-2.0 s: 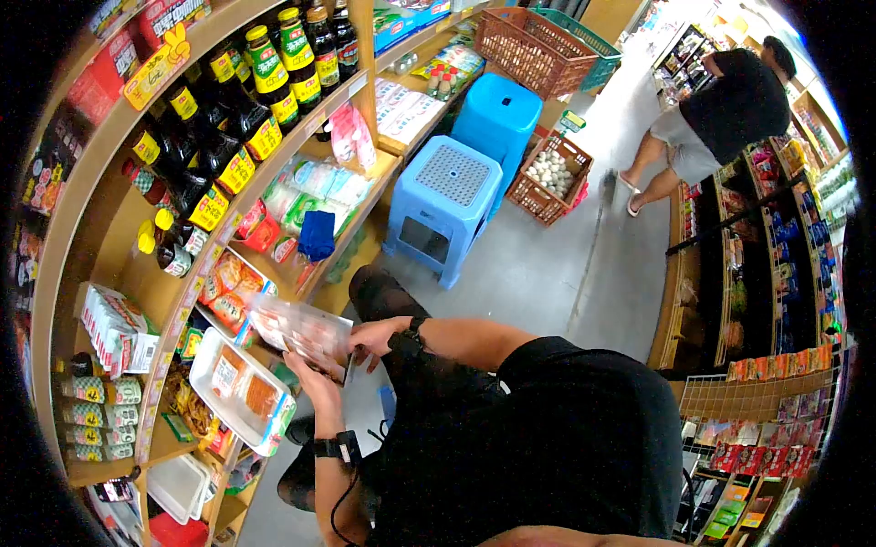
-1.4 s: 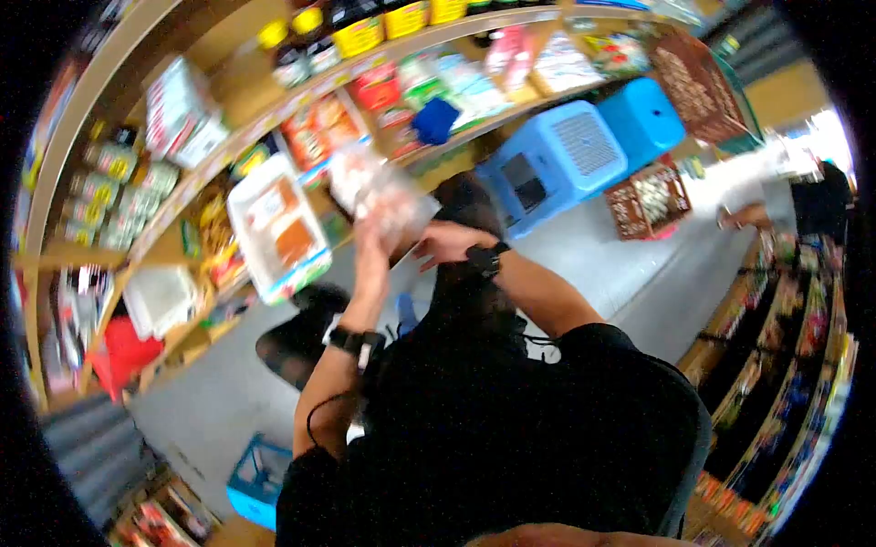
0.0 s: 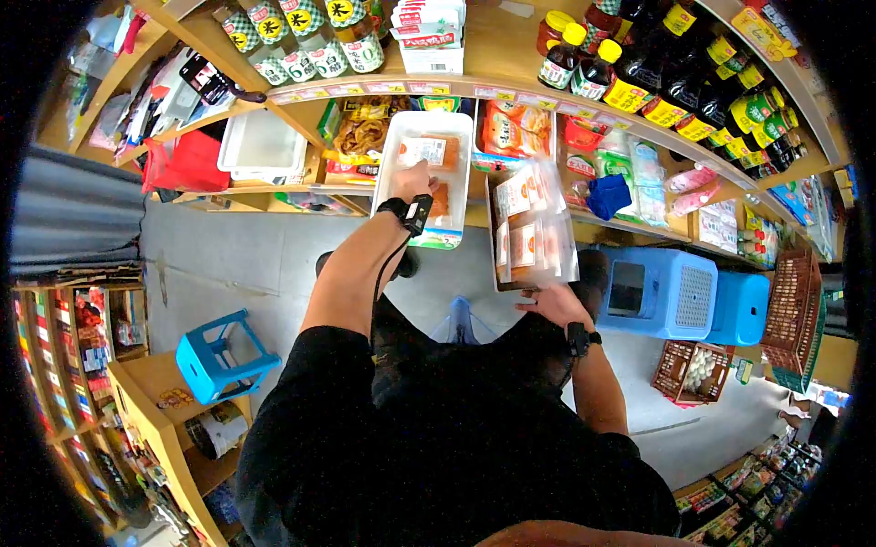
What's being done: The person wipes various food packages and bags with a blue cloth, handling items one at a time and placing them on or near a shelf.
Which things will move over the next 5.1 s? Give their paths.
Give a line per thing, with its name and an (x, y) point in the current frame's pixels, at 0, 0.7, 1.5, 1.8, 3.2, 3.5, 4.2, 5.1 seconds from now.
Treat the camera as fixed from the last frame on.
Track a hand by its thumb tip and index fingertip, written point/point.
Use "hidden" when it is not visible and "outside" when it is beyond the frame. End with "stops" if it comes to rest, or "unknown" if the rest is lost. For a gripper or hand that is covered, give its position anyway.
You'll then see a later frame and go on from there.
clear packet of orange snack sticks: (427, 152) (429, 149) (411, 195) (419, 225) (458, 255) (461, 251) (461, 250) (507, 269)
left hand: (422, 155)/(424, 159) (423, 155)/(430, 155) (390, 208)/(389, 212) (384, 225)/(381, 224) (418, 254)/(428, 245) (421, 249)/(431, 236) (421, 248)/(430, 235) (483, 232)/(488, 228)

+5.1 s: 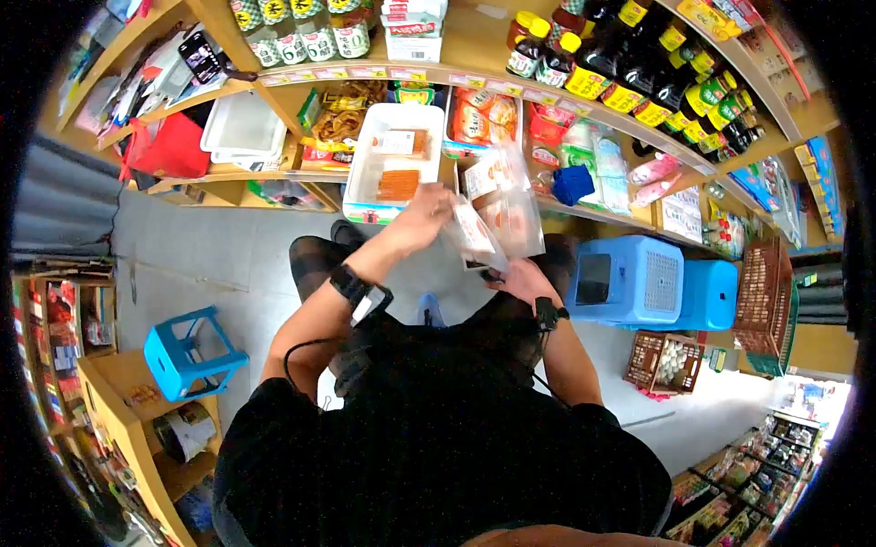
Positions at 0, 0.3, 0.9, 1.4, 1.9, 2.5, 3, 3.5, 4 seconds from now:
clear packet of orange snack sticks: (474, 231) (480, 179) (485, 165) (492, 171) (492, 176) (496, 169) (497, 168) (495, 164) hidden
left hand: (450, 196)/(455, 193) (467, 161)/(476, 160) (476, 142)/(487, 145) (478, 151)/(469, 141) (483, 159)/(496, 165) (491, 151)/(502, 159) (495, 149)/(502, 170) (487, 150)/(491, 163) (405, 142)/(405, 146)

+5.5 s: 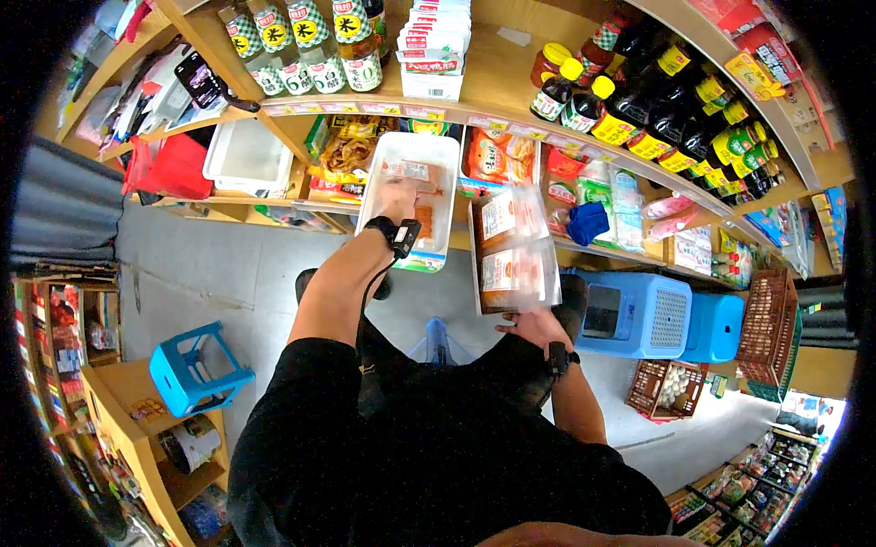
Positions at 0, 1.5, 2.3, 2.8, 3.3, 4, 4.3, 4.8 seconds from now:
clear packet of orange snack sticks: (413, 176) (444, 245) (443, 260) (442, 257) (441, 257) (444, 253) (454, 271) (507, 271)
left hand: (414, 177)/(419, 177) (406, 259)/(410, 253) (403, 270)/(410, 264) (402, 269)/(407, 261) (402, 270)/(405, 265) (409, 262)/(419, 258) (424, 251)/(432, 244) (503, 245)/(514, 243)

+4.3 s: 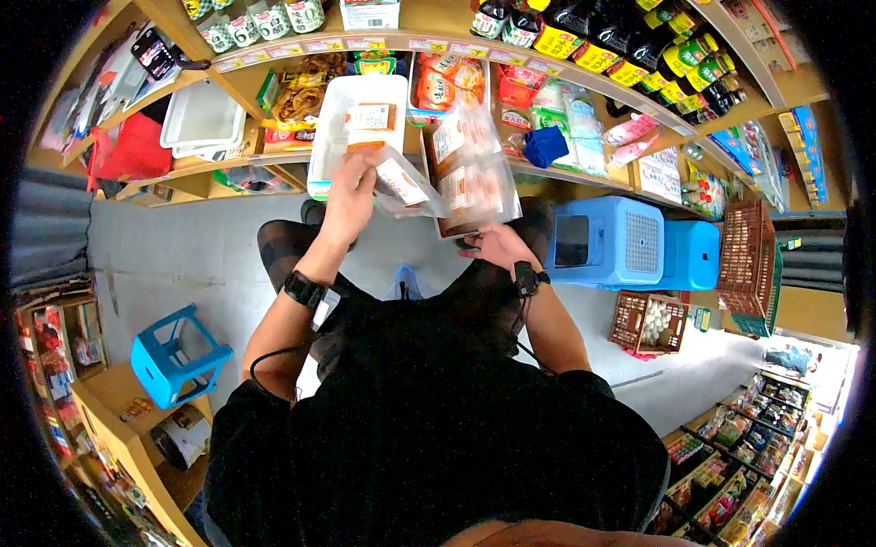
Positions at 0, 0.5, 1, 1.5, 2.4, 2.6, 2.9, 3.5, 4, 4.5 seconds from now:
clear packet of orange snack sticks: (404, 183) (462, 188) (469, 190) (472, 188) hidden hidden hidden hidden hidden hidden
left hand: (372, 166)/(378, 158) (455, 162)/(466, 160) (454, 166)/(452, 157) (471, 183)/(451, 178) (366, 156)/(364, 148) (343, 142)/(340, 139) (341, 127)/(344, 141) (339, 104)/(356, 107) (349, 113)/(356, 111) (352, 112)/(354, 109)

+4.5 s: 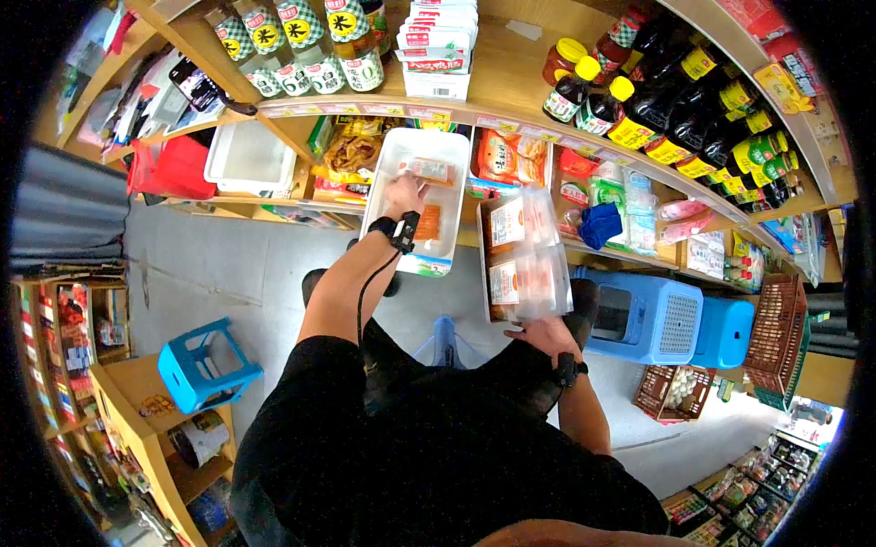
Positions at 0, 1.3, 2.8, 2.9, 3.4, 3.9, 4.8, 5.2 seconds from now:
clear packet of orange snack sticks: (428, 171) (454, 268) (447, 255) stops
left hand: (408, 168)/(411, 164) (419, 247)/(442, 231) (410, 253)/(435, 236) (407, 252)/(434, 235) (401, 252)/(426, 233) unknown

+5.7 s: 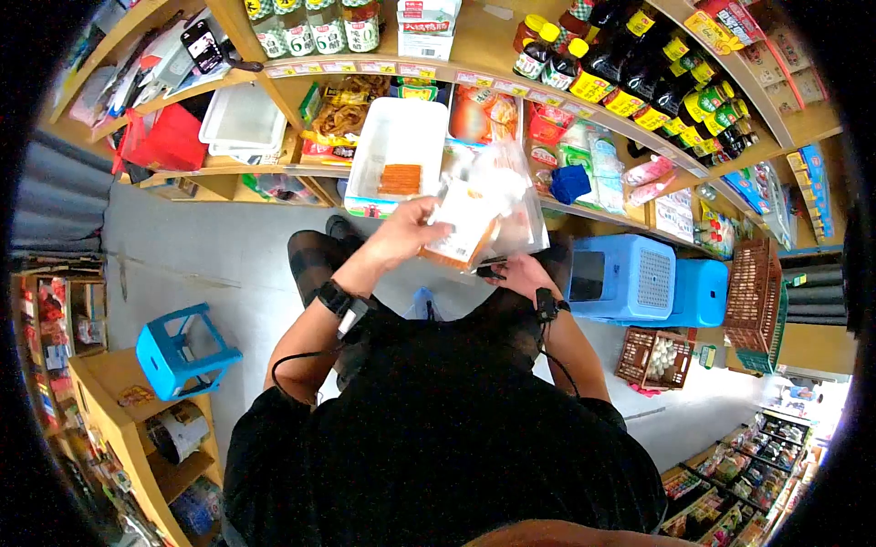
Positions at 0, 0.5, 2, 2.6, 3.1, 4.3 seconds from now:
clear packet of orange snack sticks: (465, 222) (483, 211) (493, 178) (497, 168) (498, 170) hidden
left hand: (451, 226)/(455, 215) (460, 198)/(466, 188) (494, 174)/(495, 168) (491, 155)/(494, 151) (501, 165)/(499, 151) (388, 149)/(394, 156)

